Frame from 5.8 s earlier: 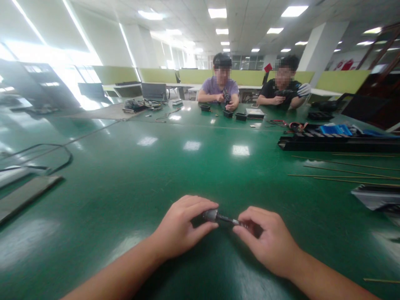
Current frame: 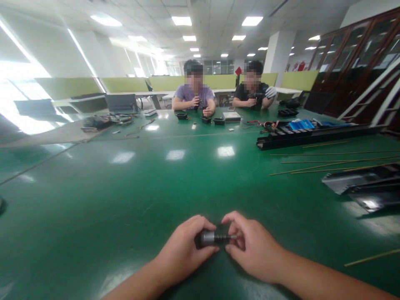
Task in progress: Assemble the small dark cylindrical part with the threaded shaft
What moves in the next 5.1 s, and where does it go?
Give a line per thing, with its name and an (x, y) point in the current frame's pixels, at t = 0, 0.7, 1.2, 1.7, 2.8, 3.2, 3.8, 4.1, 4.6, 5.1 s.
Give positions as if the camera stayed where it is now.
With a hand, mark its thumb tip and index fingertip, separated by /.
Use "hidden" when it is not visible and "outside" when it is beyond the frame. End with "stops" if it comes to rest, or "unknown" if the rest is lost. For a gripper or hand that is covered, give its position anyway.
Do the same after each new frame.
left hand: (213, 248)/(215, 235) (213, 259)/(215, 243) (214, 259)/(216, 245) (212, 249)/(214, 236) (216, 247)/(218, 235) (220, 250)/(219, 240) (219, 249)/(218, 236) (218, 248)/(218, 235) (218, 247)/(217, 235) (217, 244)/(216, 232)
right hand: (233, 249)/(222, 228) (234, 256)/(222, 240) (234, 254)/(224, 242) (230, 243)/(222, 231) (226, 251)/(221, 245) (224, 247)/(222, 247) (225, 246)/(223, 246) (226, 246)/(223, 245) (226, 244)/(226, 245) (227, 242)/(228, 243)

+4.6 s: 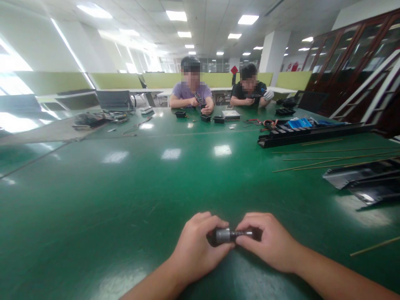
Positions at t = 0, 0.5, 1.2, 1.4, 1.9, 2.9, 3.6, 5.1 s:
dark cylindrical part with threaded shaft: (228, 235) (226, 233) (225, 229) (223, 227) (223, 227) (223, 226) (222, 225) (219, 222)
left hand: (228, 243)/(227, 232) (227, 240)/(226, 228) (226, 237)/(225, 225) (226, 236)/(224, 223) (226, 236)/(224, 223) (226, 236)/(223, 223) (225, 233)/(223, 222) (226, 229)/(220, 221)
right hand: (237, 240)/(236, 240) (238, 238)/(238, 238) (239, 234)/(240, 235) (239, 231)/(240, 234) (240, 231)/(242, 235) (241, 231)/(243, 235) (241, 229)/(243, 233) (246, 219)/(250, 231)

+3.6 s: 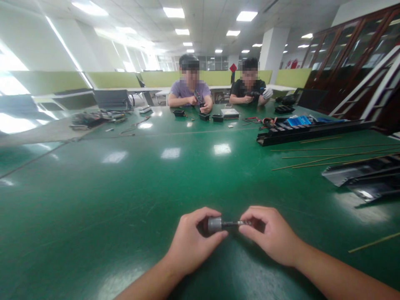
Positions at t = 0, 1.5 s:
right hand: (240, 228)/(241, 231) (245, 217)/(249, 230)

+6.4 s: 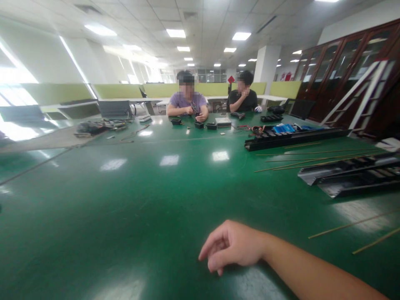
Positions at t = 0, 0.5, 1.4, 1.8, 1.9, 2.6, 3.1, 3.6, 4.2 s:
dark cylindrical part with threaded shaft: hidden (156, 226) (204, 235) (206, 237) (206, 238) (204, 238) (202, 238) (201, 237) (198, 234)
right hand: (208, 277)/(199, 264) (211, 246)/(204, 238) (218, 242)/(210, 226) (214, 245)/(208, 240) (214, 244)/(209, 241) (217, 246)/(214, 241) (217, 244)/(217, 241) (219, 242)/(218, 240) (219, 239)/(219, 238)

